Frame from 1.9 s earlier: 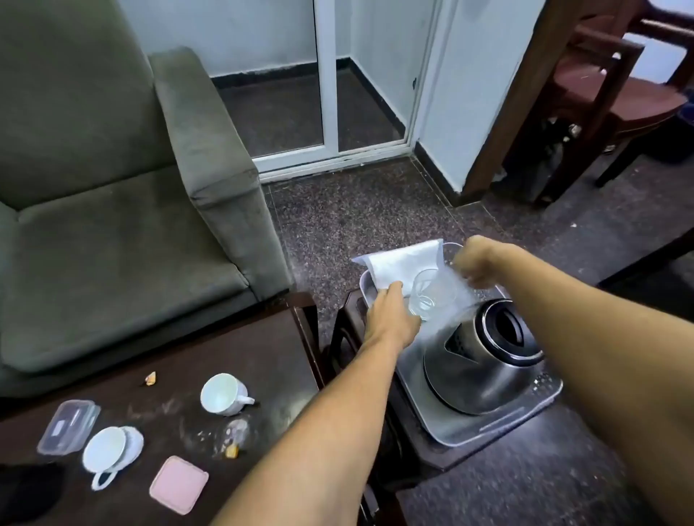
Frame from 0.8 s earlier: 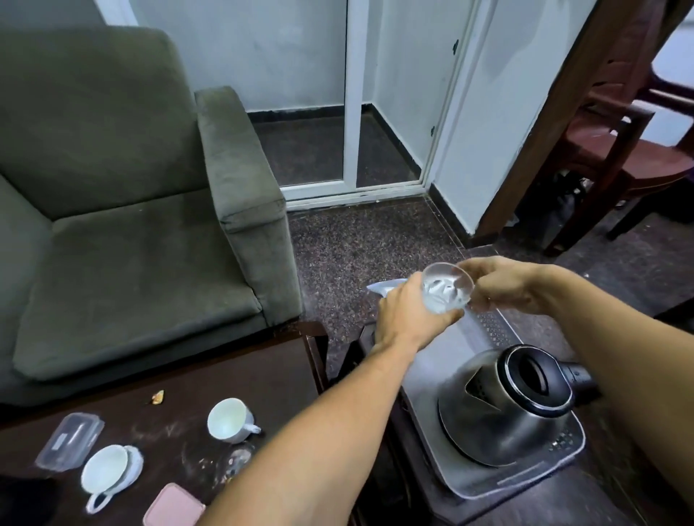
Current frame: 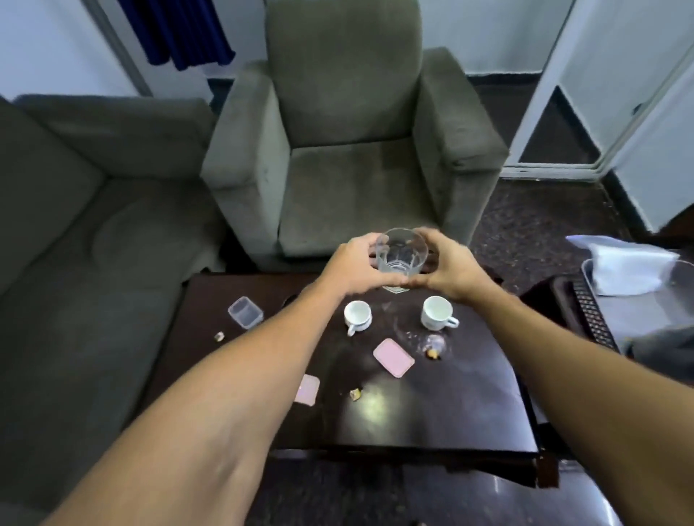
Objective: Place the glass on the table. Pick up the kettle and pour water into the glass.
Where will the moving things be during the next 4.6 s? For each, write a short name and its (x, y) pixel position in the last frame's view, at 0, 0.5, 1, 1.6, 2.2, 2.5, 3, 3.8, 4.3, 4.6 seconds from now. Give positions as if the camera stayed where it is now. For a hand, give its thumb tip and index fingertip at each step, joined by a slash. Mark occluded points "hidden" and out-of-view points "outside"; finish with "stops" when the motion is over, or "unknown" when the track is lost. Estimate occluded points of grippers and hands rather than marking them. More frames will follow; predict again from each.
clear drinking glass: (400, 256) (340, 343) (336, 354) stops
steel electric kettle: (667, 352) (667, 352) (667, 352) (667, 352) (667, 352) (667, 352) outside outside (574, 253) (437, 257)
left hand: (406, 286)/(387, 243) (341, 375)/(332, 332) (336, 380)/(330, 341) (364, 308)/(362, 298) outside outside outside/(671, 327) outside/(682, 282) (565, 214)/(550, 196) (394, 226)/(399, 222)
right hand: (399, 287)/(410, 239) (339, 370)/(344, 328) (333, 376)/(340, 339) (391, 319)/(385, 319) outside outside outside outside outside (550, 194)/(532, 261)

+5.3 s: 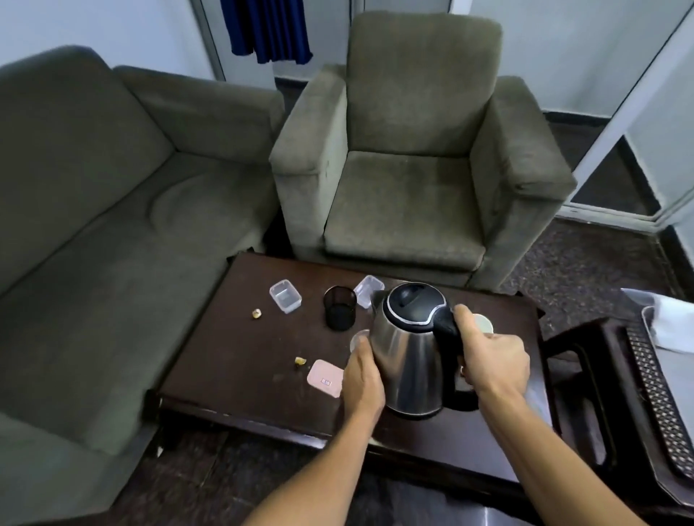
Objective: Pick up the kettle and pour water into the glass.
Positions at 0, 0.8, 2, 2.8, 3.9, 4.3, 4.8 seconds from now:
steel electric kettle: (412, 349) (425, 389) (424, 389) (430, 390) (434, 392) stops
left hand: (360, 337)/(372, 333) (376, 382)/(384, 394) (382, 392)/(398, 401) (385, 397)/(399, 406) (387, 401)/(400, 410) (389, 401)/(396, 410) (392, 402)/(404, 409)
right hand: (463, 303)/(460, 350) (443, 335)/(452, 368) (416, 324)/(441, 356) (414, 323)/(438, 350) (412, 321)/(438, 347) stops

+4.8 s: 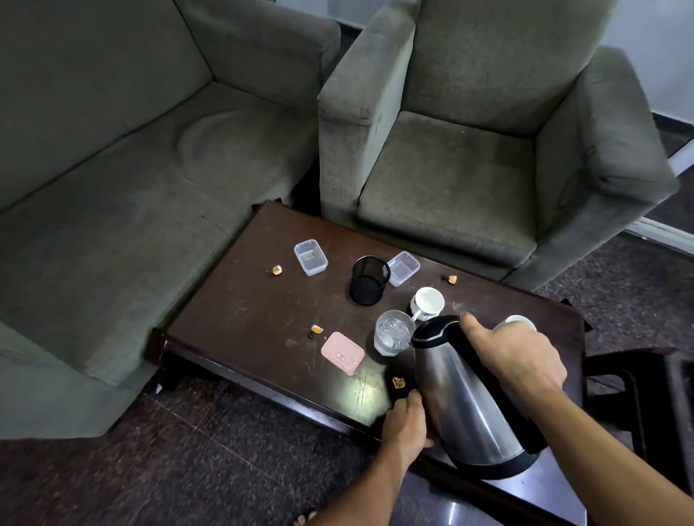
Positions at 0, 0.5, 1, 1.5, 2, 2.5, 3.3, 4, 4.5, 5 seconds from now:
steel electric kettle: (466, 396) (466, 394) (464, 391) (464, 389) (463, 393) (545, 379) outside outside outside outside
left hand: (413, 395)/(424, 404) (415, 393)/(424, 402) (412, 391)/(415, 399) (413, 389)/(425, 399) (405, 381)/(412, 394) (476, 342)/(489, 342) outside outside outside outside
right hand: (469, 314)/(495, 348) (467, 312)/(498, 347) (466, 309)/(495, 344) (465, 309)/(496, 344) (495, 331)/(500, 369) (655, 378)/(621, 433) outside outside outside outside

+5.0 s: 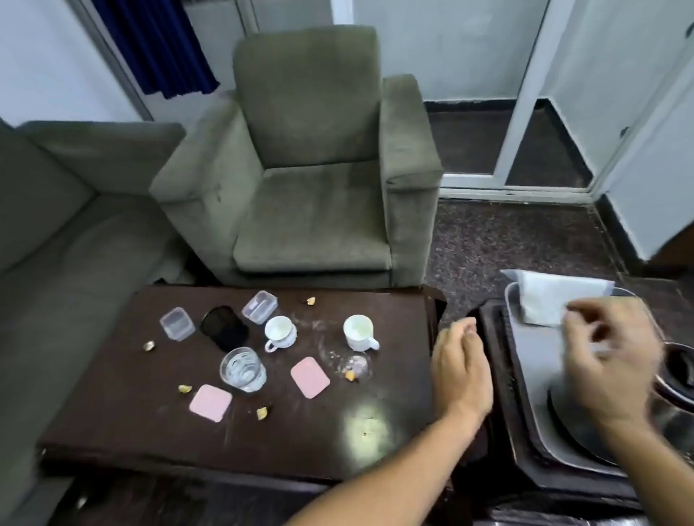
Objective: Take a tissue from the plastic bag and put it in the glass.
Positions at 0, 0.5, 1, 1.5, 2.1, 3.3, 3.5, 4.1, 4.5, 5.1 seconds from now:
clear zip plastic bag: (555, 295) (555, 295) (555, 295) (555, 295) (542, 298) (253, 64) outside outside outside (51, 13)
white tissue: (555, 298) (555, 298) (555, 298) (555, 298) (544, 298) (220, 50) outside outside outside outside
left hand: (467, 336)/(477, 322) (254, 284)/(272, 282) (308, 249)/(325, 259) (502, 266)/(508, 277) (534, 270)/(516, 277) outside outside outside outside outside
right hand: (579, 316)/(573, 315) (265, 286)/(256, 283) (325, 252)/(318, 249) (524, 269)/(521, 268) (573, 271)/(570, 274) outside outside outside outside outside

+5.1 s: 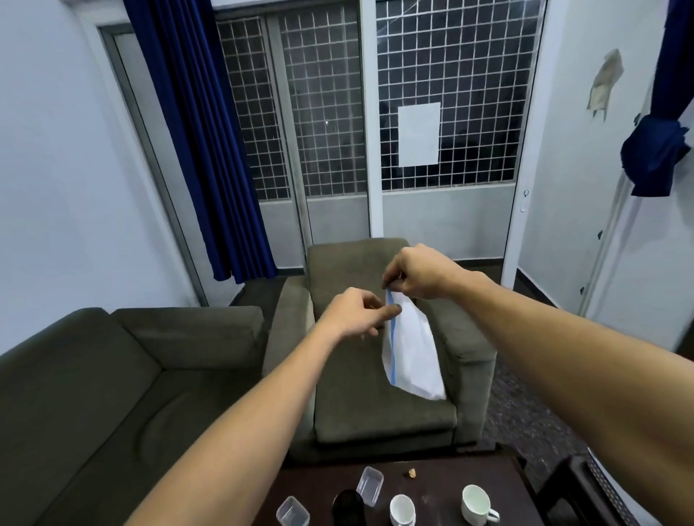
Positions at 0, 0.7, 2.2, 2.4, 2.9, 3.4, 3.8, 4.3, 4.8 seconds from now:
clear zip plastic bag: (412, 347) (389, 361) (398, 368) (401, 368) (404, 363) (391, 366) (395, 359) (391, 374) (337, 437)
white tissue: (416, 350) (386, 376) (396, 375) (399, 376) (403, 372) (391, 373) (394, 361) (394, 344) (347, 334)
left hand: (399, 305)/(387, 315) (388, 303)/(376, 326) (404, 311)/(406, 321) (412, 308)/(412, 319) (395, 309)/(399, 319) (392, 306)/(398, 313) (367, 295)/(376, 291) (352, 344)/(360, 358) (293, 420)/(293, 437)
right hand: (395, 282)/(382, 287) (400, 340)/(397, 320) (400, 334)/(403, 328) (403, 330)/(410, 331) (403, 322)/(412, 320) (388, 329)/(402, 334) (396, 320)/(403, 328) (402, 315)/(403, 318) (362, 311)/(356, 311)

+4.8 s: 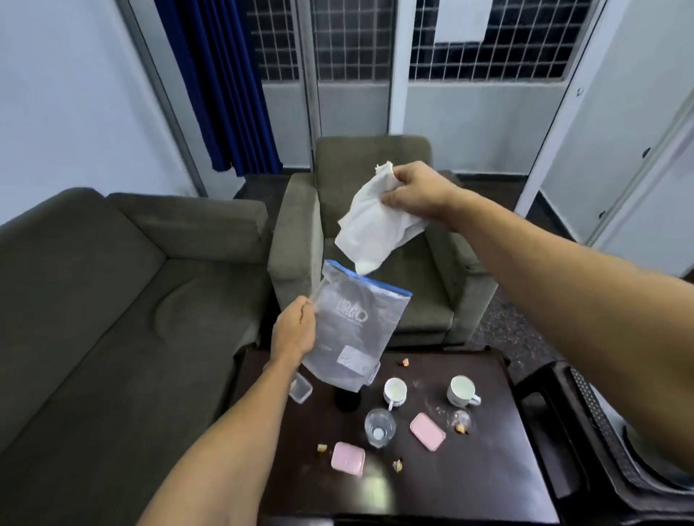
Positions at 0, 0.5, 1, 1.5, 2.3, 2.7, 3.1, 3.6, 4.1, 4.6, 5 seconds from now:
clear zip plastic bag: (354, 325) (295, 444) (295, 455) (289, 430) stops
white tissue: (375, 221) (319, 357) (332, 386) (354, 338) (349, 314) (355, 343) (348, 367) (348, 373) (347, 374) (346, 381) (349, 371)
left hand: (306, 307)/(306, 322) (263, 422)/(270, 433) (272, 431)/(263, 431) (338, 341)/(336, 322) (338, 311)/(337, 308) (345, 347)/(349, 335) (337, 374)/(341, 355) (340, 376)/(343, 363) (339, 380)/(341, 369) (337, 391)/(339, 383) (336, 381)/(335, 380)
right hand: (393, 198)/(385, 198) (330, 340)/(318, 341) (339, 372)/(330, 372) (362, 321)/(355, 325) (360, 314)/(362, 311) (363, 343)/(360, 344) (359, 373)/(355, 365) (356, 382)/(355, 373) (355, 386)/(354, 377) (358, 394)/(357, 386) (354, 375)/(361, 365)

